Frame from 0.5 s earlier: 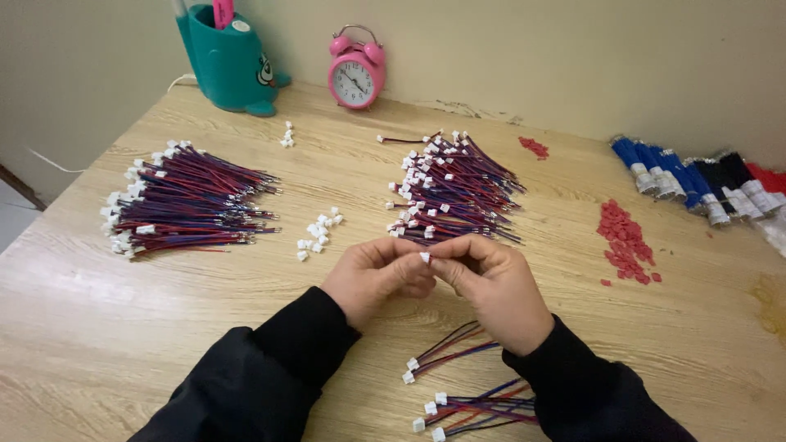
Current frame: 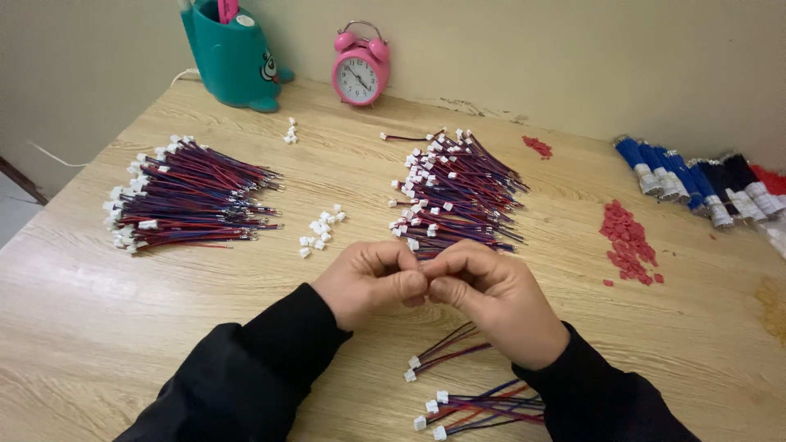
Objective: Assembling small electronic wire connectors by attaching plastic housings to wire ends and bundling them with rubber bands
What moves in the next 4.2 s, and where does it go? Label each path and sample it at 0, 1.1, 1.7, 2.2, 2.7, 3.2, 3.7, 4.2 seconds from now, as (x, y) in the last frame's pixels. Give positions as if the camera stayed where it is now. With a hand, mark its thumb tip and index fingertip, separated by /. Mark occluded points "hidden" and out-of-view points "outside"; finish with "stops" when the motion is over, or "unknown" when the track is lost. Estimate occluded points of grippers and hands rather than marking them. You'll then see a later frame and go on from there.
red and blue wire with white connector: (424, 266) (434, 272) (437, 250) hidden hidden hidden hidden hidden
red and blue wire with white connector: (445, 339) (445, 339) (470, 317) (462, 290) (462, 287) (466, 279) (432, 270) (426, 270)
left hand: (422, 280)/(416, 289) (436, 272)/(433, 277) (415, 253)/(415, 239) (446, 313)/(452, 282) (432, 291)/(442, 271) (427, 270)/(435, 256) (421, 264)/(424, 251) (420, 260)/(419, 250)
right hand: (430, 284)/(423, 279) (439, 275)/(435, 268) (468, 314)/(454, 313) (466, 291)/(474, 289) (600, 279)/(620, 282) (592, 263)/(593, 259) (448, 257)/(442, 248) (435, 271)/(433, 241)

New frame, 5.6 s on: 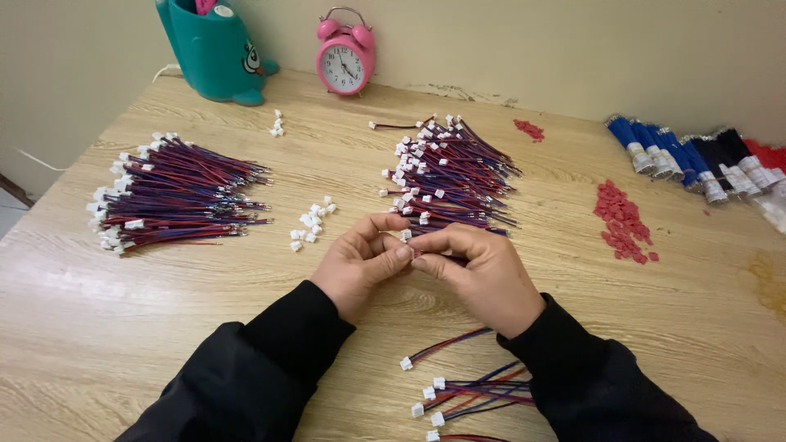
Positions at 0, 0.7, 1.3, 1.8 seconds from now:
red and blue wire with white connector: (420, 249) (422, 247) (415, 255) (434, 238)
left hand: (412, 250)/(407, 226) (407, 250)/(401, 222) (419, 265)/(425, 238) (406, 244)/(409, 219)
right hand: (413, 258)/(408, 242) (411, 259)/(411, 246) (413, 269)/(414, 262) (430, 354)/(440, 335)

